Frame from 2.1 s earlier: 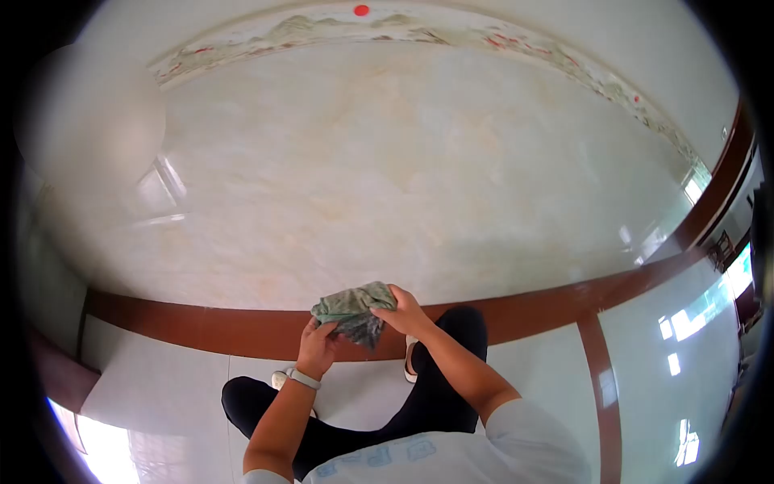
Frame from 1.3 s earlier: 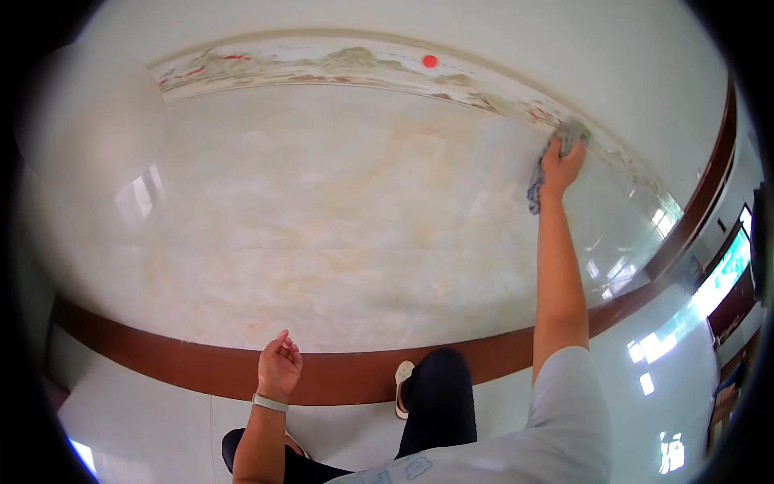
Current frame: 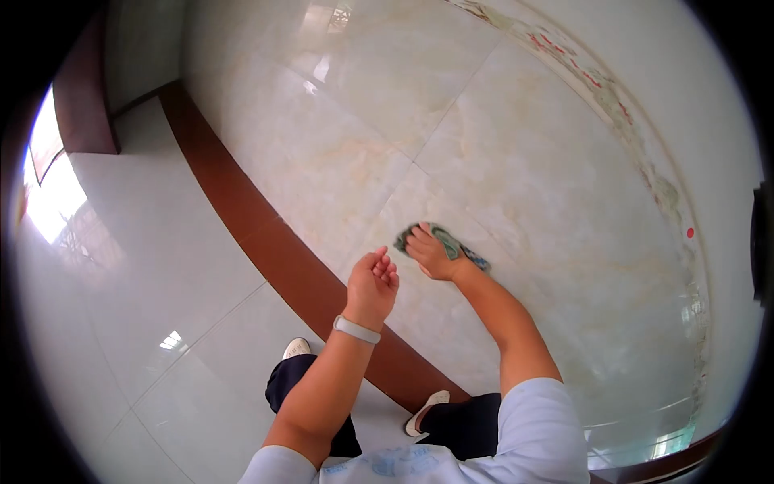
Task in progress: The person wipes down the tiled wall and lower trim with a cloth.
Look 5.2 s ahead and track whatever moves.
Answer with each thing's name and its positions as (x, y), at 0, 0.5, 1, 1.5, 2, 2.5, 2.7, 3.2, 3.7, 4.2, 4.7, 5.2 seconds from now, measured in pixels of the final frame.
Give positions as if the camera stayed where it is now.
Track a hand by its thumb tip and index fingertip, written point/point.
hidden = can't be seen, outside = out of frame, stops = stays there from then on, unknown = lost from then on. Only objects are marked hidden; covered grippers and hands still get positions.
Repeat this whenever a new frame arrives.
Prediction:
green and gray patterned cleaning cloth: (441, 243) (597, 111) (549, 68) (664, 293) (524, 224) (546, 286) (602, 322) (537, 278) (468, 313) (499, 290) (602, 272) (555, 209)
left hand: (377, 254)/(383, 249) (386, 270)/(391, 265) (380, 254)/(386, 250) (382, 278)/(388, 272) (400, 279)/(405, 275) (395, 277)/(401, 273) (402, 286)/(408, 281) (415, 296)/(420, 294) (446, 314)/(453, 320) (480, 267)/(482, 270) (590, 303)/(616, 288) (541, 233)/(571, 212)
right hand: (420, 258)/(409, 245) (571, 104)/(580, 83) (527, 48)/(533, 32) (678, 275)/(685, 279) (502, 225)/(511, 205) (536, 285)/(545, 267) (602, 312)/(617, 308) (522, 272)/(532, 265) (462, 312)/(470, 299) (536, 313)/(530, 313) (606, 327)/(595, 322) (618, 315)/(605, 314)

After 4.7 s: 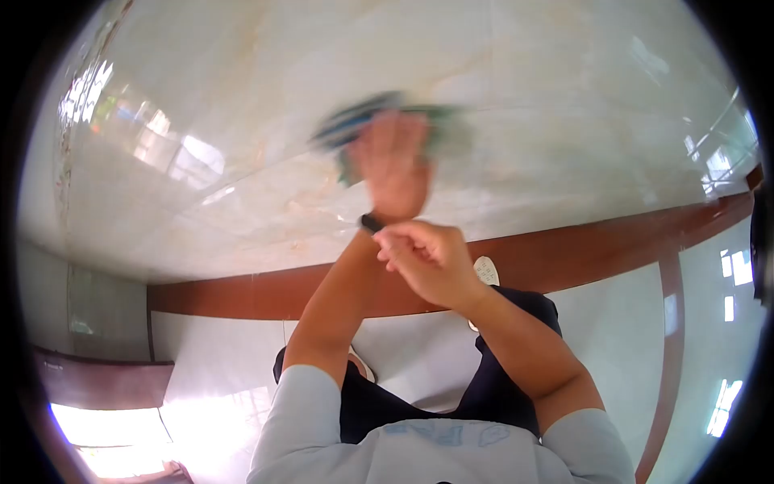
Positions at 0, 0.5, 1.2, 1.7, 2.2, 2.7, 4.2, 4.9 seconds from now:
green and gray patterned cleaning cloth: (385, 131) (289, 169) (339, 162) (245, 221) (290, 226) (239, 221) (253, 235) (292, 232)
left hand: (422, 157)/(419, 118) (310, 188)/(296, 152) (365, 179)/(365, 152) (249, 216)/(241, 225) (290, 218)/(287, 214) (248, 209)/(223, 213) (254, 228)/(241, 227) (299, 228)/(279, 227)
right hand: (385, 243)/(381, 239) (400, 199)/(395, 204) (368, 206)/(369, 210) (337, 225)/(342, 228) (307, 256)/(314, 257) (330, 245)/(336, 247) (328, 263)/(335, 264) (326, 273)/(332, 274)

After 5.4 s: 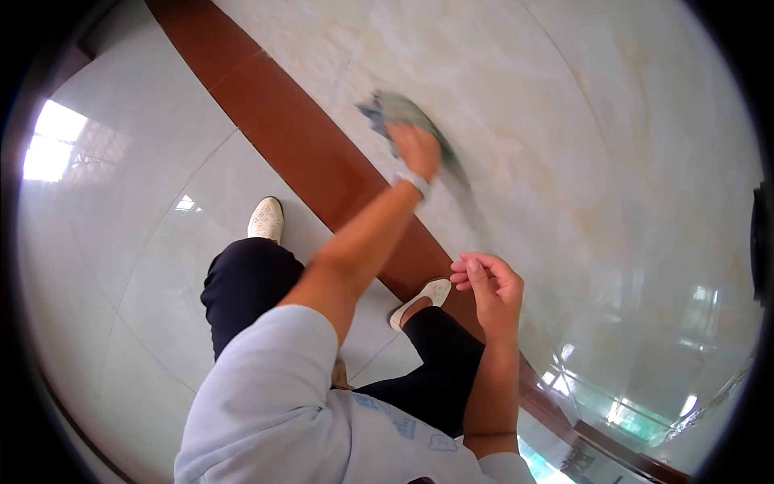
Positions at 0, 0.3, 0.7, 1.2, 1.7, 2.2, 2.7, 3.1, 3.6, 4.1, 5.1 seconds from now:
green and gray patterned cleaning cloth: (404, 123) (481, 209) (465, 104) (524, 244) (465, 177) (540, 205) (519, 288) (505, 318) (608, 302) (498, 266) (437, 165)
left hand: (421, 135)/(411, 120) (502, 217)/(491, 192) (497, 120)/(496, 85) (505, 255)/(527, 259) (482, 176)/(458, 154) (538, 224)/(553, 202) (523, 270)/(532, 260) (506, 336)/(510, 301) (442, 341)/(444, 330) (431, 319)/(428, 308) (409, 312)/(415, 300)
right hand: (472, 261)/(463, 254) (478, 265)/(468, 255) (496, 289)/(488, 279) (511, 296)/(502, 286) (518, 310)/(512, 302) (537, 311)/(529, 303) (509, 311)/(539, 285) (478, 336)/(505, 299) (590, 300)/(611, 308) (497, 276)/(506, 275) (444, 159)/(445, 156)

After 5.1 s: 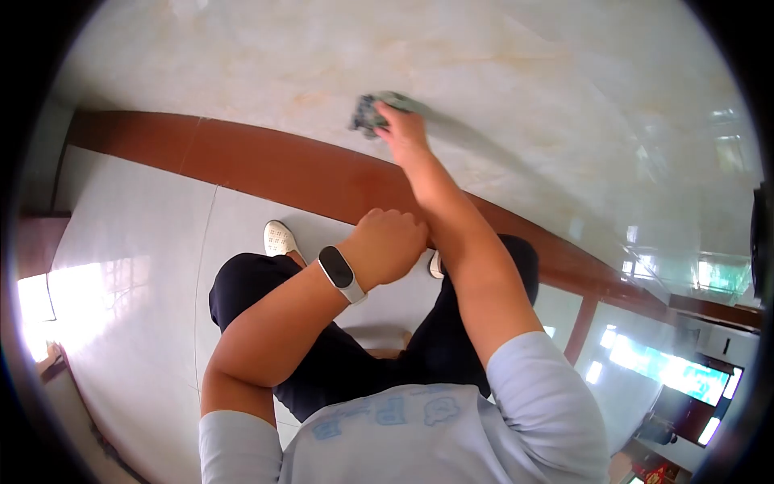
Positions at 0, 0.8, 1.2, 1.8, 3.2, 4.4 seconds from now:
green and gray patterned cleaning cloth: (377, 113) (482, 179) (335, 107) (500, 172) (511, 166) (504, 161)
left hand: (414, 247)/(416, 234) (357, 264)/(359, 246) (368, 254)/(370, 235) (396, 247)/(410, 230) (402, 234)/(398, 221) (407, 238)/(403, 221)
right hand: (377, 103)/(381, 102) (500, 167)/(499, 161) (361, 104)/(359, 95) (508, 161)/(506, 157) (531, 161)/(519, 163) (523, 156)/(514, 156)

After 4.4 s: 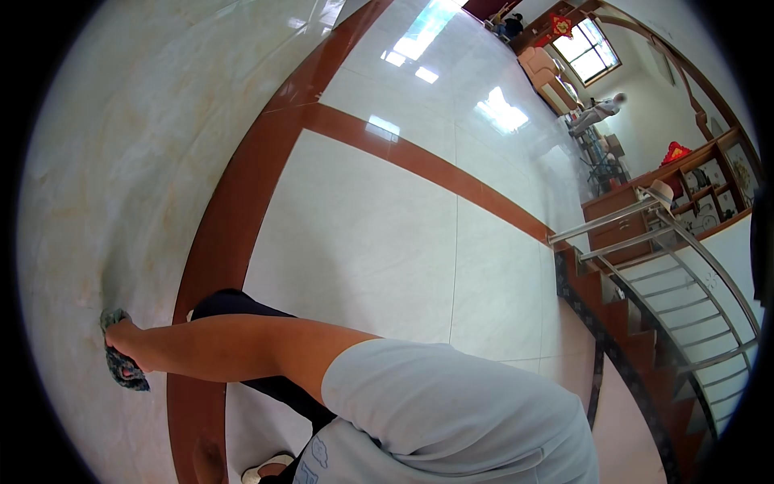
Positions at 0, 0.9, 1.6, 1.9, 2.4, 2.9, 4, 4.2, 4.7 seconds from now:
green and gray patterned cleaning cloth: (122, 355) (138, 313) (154, 434) (164, 387) (178, 302) (167, 406) (140, 466) (150, 469) (155, 409)
left hand: (215, 442)/(204, 433) outside/(175, 477) outside outside outside outside outside outside outside
right hand: (110, 340)/(116, 330) (130, 310)/(130, 302) (149, 435)/(146, 426) (161, 381)/(155, 374) (170, 305)/(167, 296) (160, 399)/(155, 392) (129, 459)/(130, 459) (143, 460)/(142, 458) (145, 403)/(146, 403)

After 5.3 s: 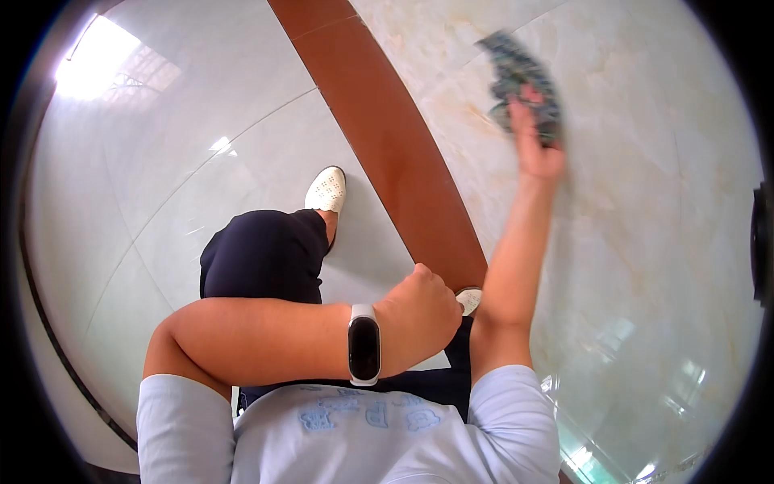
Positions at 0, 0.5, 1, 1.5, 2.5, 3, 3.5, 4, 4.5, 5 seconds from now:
green and gray patterned cleaning cloth: (524, 87) (488, 248) (527, 67) (450, 86) (433, 101) (473, 181) (425, 93) (462, 196) (496, 217) (459, 146)
left hand: (413, 331)/(428, 312) (398, 329)/(420, 303) (429, 303)/(456, 294) (419, 329)/(427, 310) (420, 328)/(438, 304) (406, 333)/(422, 308) (409, 330)/(429, 306) (405, 337)/(425, 311) (422, 354)/(421, 345) (422, 342)/(423, 336)
right hand: (553, 118)/(531, 94) (502, 255)/(501, 246) (559, 97)/(534, 70) (469, 92)/(465, 79) (449, 109)/(443, 99) (485, 189)/(478, 178) (446, 104)/(441, 95) (486, 203)/(482, 193) (516, 220)/(510, 209) (461, 146)/(481, 145)

